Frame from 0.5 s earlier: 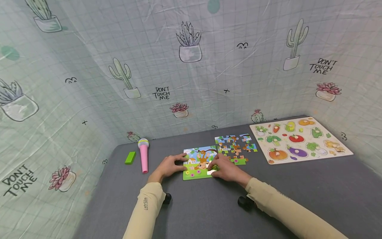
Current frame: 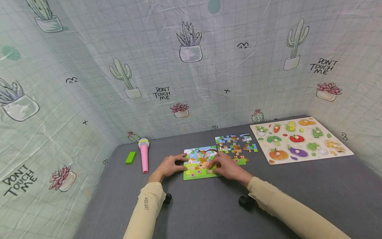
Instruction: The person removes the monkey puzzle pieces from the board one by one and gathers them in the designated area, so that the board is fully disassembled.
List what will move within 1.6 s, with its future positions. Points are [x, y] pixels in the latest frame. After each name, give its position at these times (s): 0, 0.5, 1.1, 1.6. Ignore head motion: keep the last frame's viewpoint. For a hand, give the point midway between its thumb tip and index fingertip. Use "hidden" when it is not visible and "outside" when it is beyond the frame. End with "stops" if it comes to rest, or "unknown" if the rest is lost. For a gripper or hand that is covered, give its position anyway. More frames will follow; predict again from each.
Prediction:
green monkey jigsaw corner piece: [211, 168] [220, 161] [242, 158] hidden
right hand: [210, 171] [217, 162] [240, 158] unknown

